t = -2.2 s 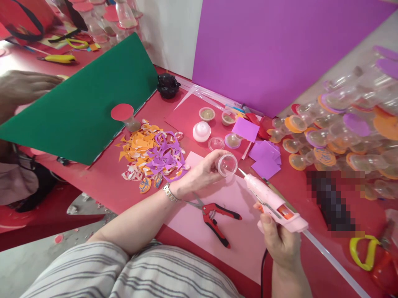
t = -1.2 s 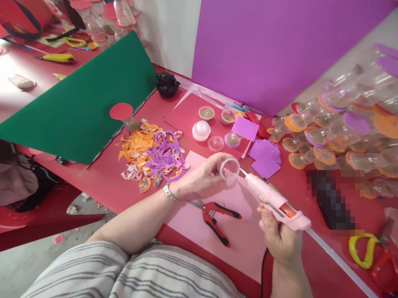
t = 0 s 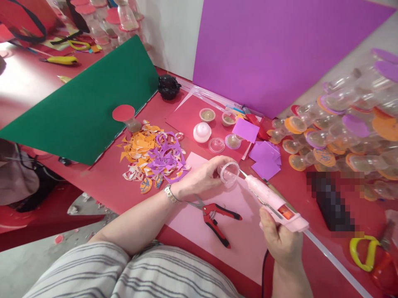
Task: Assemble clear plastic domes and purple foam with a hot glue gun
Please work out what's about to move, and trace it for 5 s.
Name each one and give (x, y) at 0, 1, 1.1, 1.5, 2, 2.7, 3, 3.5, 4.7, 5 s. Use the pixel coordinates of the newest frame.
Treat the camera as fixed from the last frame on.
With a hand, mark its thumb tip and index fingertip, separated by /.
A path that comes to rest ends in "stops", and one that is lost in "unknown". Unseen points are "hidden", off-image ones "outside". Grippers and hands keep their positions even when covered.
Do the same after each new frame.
left hand: (229, 180)/(236, 170) (226, 179)/(232, 167) (225, 178)/(232, 167) (227, 178)/(235, 167) (228, 178)/(236, 168) (227, 176)/(232, 163) (227, 176)/(231, 162) (228, 177)/(231, 167) (229, 177)/(233, 166) (231, 180)/(235, 168)

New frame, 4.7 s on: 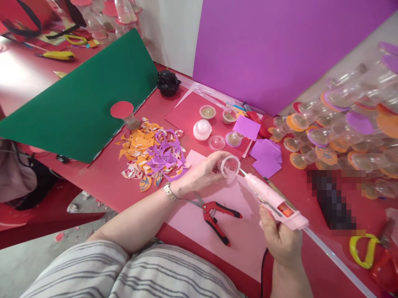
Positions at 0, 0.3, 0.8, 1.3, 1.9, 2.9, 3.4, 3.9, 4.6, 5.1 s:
pink hot glue gun: (275, 201) (277, 201) (275, 201) (277, 201) (278, 203) (278, 203) (277, 208) (267, 210) (268, 210) (270, 211)
right hand: (257, 208)/(259, 209) (260, 208)/(260, 210) (259, 208)/(259, 207) (259, 208)/(259, 209) (261, 209)/(260, 212) (262, 211)/(259, 211) (260, 217)/(255, 208) (255, 217)/(251, 213) (254, 217)/(252, 212) (254, 217)/(253, 208)

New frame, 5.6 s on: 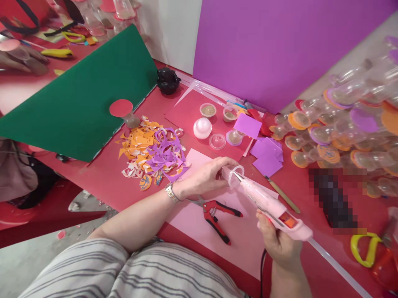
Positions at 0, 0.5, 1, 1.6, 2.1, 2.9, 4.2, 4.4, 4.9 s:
pink hot glue gun: (274, 209) (278, 206) (279, 205) (281, 204) (282, 204) (292, 222) (286, 232) stops
clear plastic dome: (234, 175) (235, 177) (234, 175) (234, 177) (234, 175) (229, 159) (231, 161) stops
left hand: (231, 183)/(237, 171) (228, 184)/(238, 171) (230, 183)/(237, 171) (231, 182)/(237, 171) (233, 182)/(237, 169) (234, 168)/(231, 156) (236, 170)/(234, 155) stops

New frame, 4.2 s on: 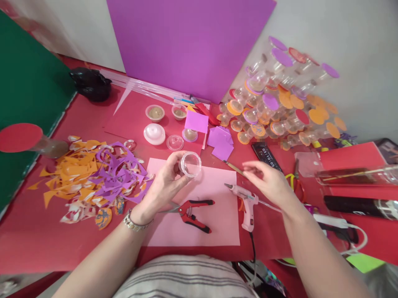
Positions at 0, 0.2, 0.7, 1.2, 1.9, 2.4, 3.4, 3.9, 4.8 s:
clear plastic dome: (190, 165) (190, 165) (191, 166) (208, 186) (170, 188) (184, 185) (200, 187) stops
purple foam square: hidden hidden (224, 143) (241, 152) (200, 184) (199, 189) stops
left hand: (196, 172)/(192, 158) (195, 172)/(192, 159) (196, 172)/(192, 161) (204, 194)/(210, 180) (181, 202)/(175, 179) (184, 195)/(191, 174) (196, 195)/(202, 182) (196, 193)/(200, 177) (196, 195)/(199, 183)
right hand: (244, 173)/(242, 168) (225, 157)/(229, 146) (226, 153)/(227, 147) (253, 154)/(249, 162) (215, 193)/(205, 183) (222, 196)/(211, 190) (227, 209)/(221, 213) unknown

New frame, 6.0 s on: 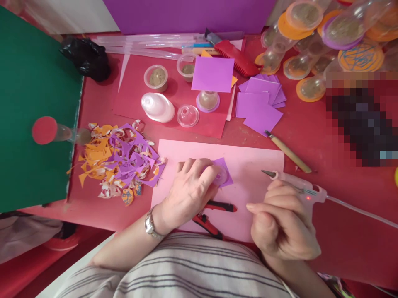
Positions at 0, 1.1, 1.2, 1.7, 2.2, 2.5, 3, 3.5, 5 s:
clear plastic dome: (219, 174) (206, 180) (202, 178) (203, 179) (214, 179) (214, 179) (213, 179) (213, 179) (210, 175)
purple foam square: (223, 173) (214, 174) (211, 173) (214, 174) (222, 173) (222, 173) (222, 173) (220, 171) (218, 169)
left hand: (214, 183)/(218, 172) (188, 175)/(197, 155) (183, 174)/(192, 154) (181, 173)/(192, 156) (184, 172)/(194, 157) (186, 172)/(196, 161) (189, 172)/(199, 163) (188, 171)/(199, 161) (191, 169)/(202, 159)
right hand: (256, 207)/(244, 209) (221, 190)/(212, 174) (215, 185)/(205, 170) (211, 181)/(204, 172) (209, 185)/(217, 168) (222, 185)/(208, 174) (220, 182)/(210, 174) (210, 187)/(210, 165) (217, 179)/(206, 175)

